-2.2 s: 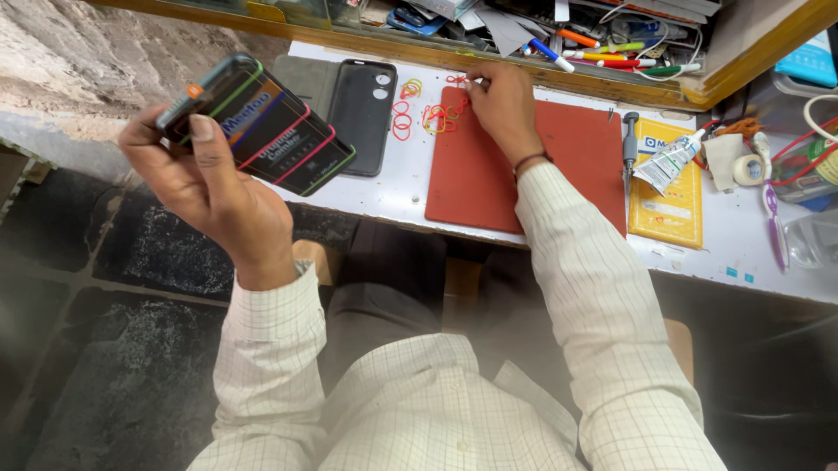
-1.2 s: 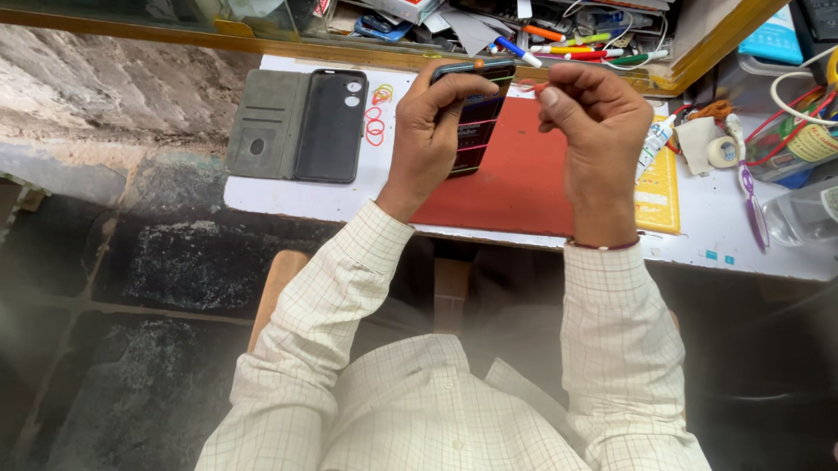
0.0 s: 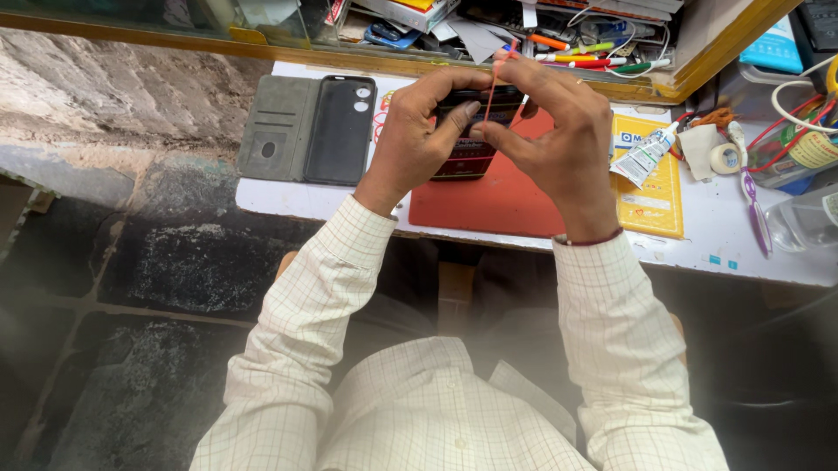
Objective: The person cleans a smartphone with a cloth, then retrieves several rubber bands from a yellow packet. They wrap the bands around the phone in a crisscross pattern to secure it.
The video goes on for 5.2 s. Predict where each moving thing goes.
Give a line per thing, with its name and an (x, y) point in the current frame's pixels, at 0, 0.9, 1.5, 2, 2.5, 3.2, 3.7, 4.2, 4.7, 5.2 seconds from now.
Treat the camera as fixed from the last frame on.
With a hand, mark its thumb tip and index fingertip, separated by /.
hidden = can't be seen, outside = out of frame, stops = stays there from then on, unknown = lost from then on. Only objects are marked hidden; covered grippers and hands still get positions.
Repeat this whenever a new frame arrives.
black smartphone: (466, 133) (425, 117) (387, 137) (269, 144) (449, 123) (463, 122) (469, 124) (461, 134) (425, 119) (422, 107)
red rubber band: (491, 94) (419, 116) (383, 141) (270, 151) hidden hidden hidden hidden (417, 122) (417, 113)
red rubber band: (435, 110) (435, 110) (435, 110) (442, 107) (504, 73) (498, 94) (494, 105) (492, 87) (433, 113) (431, 100)
left hand: (472, 106)/(484, 78) (392, 82)/(402, 58) (330, 110)/(331, 91) (209, 121)/(200, 107) (447, 89)/(453, 68) (475, 81)/(469, 78) (481, 93)/(475, 89) (470, 105)/(485, 64) (410, 85)/(419, 62) (399, 63)/(408, 41)
right hand: (478, 127)/(501, 67) (450, 151)/(464, 143) (441, 176)/(445, 147) (454, 111)/(451, 99) (508, 79)/(501, 82) (517, 98)/(508, 96) (537, 142)/(520, 148) (471, 118)/(485, 73) (445, 158)/(450, 143) (491, 138)/(487, 135)

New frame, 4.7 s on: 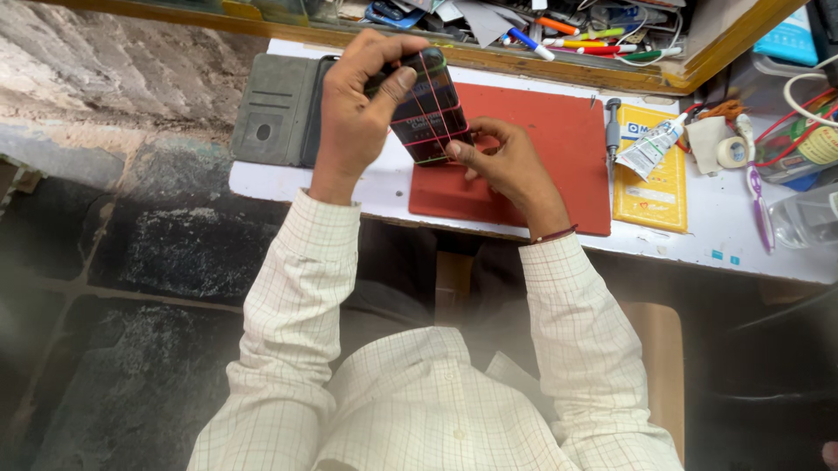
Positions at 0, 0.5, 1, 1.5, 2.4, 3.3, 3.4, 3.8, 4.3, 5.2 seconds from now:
black smartphone: (427, 107) (424, 94) (427, 94) (419, 99) (412, 94) (349, 40) (310, 44) (387, 91) (470, 120) (424, 104)
red rubber band: (419, 110) (419, 100) (423, 104) (411, 105) (407, 101) (339, 52) (303, 55) (381, 113) (460, 137) (418, 113)
red rubber band: (436, 101) (434, 87) (425, 33) (427, 77) (418, 90) (320, 62) (287, 73) (370, 114) (442, 150) (405, 123)
red rubber band: hidden hidden hidden hidden hidden hidden (386, 105) (440, 68) (498, 59) (442, 114)
left hand: (413, 71)/(422, 46) (401, 47)/(411, 23) (409, 49)/(421, 30) (387, 51)/(394, 30) (371, 46)/(376, 23) outside/(314, 13) outside/(281, 20) (392, 45)/(389, 25) (496, 84)/(502, 42) (407, 53)/(408, 27)
right hand: (447, 147)/(452, 132) (495, 127)/(490, 125) (476, 86)/(484, 55) (460, 98)/(465, 93) (467, 155)/(472, 129) (405, 107)/(407, 102) (387, 106)/(388, 94) (433, 57)/(432, 58) (505, 54)/(512, 53) (479, 181)/(482, 170)

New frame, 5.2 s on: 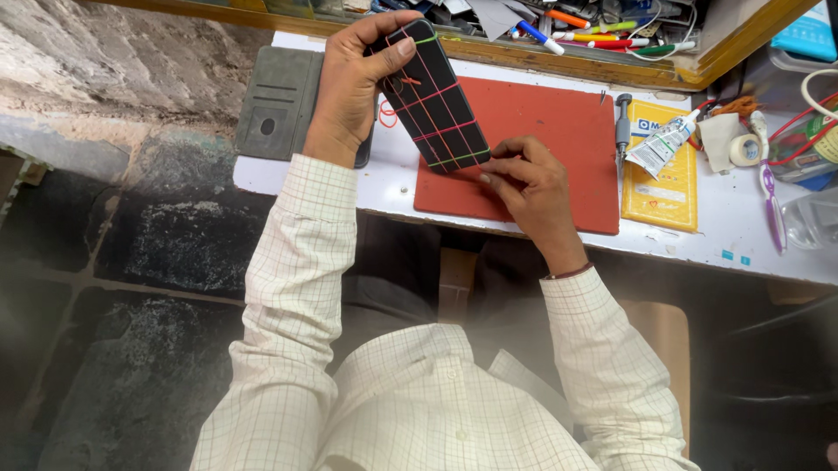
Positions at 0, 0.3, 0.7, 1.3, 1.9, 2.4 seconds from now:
black smartphone: (429, 98) (438, 101) (492, 86) (510, 96) (515, 98) (544, 86)
red rubber band: (423, 107) (430, 109) (454, 103) (489, 94) (496, 97) (528, 85)
red rubber band: (410, 118) (416, 117) (452, 108) (506, 96) (513, 98) (547, 87)
red rubber band: (448, 109) (448, 110) (478, 104) (522, 97) (531, 100) (567, 89)
left hand: (412, 46)/(414, 20) (416, 54)/(420, 25) (438, 43)/outside (477, 29)/(509, 21) (491, 33)/(514, 26) (481, 32)/(511, 30)
right hand: (484, 178)/(487, 166) (499, 173)/(496, 127) (465, 154)/(518, 75) (557, 93)/(511, 90) (559, 94)/(511, 91) (590, 86)/(521, 78)

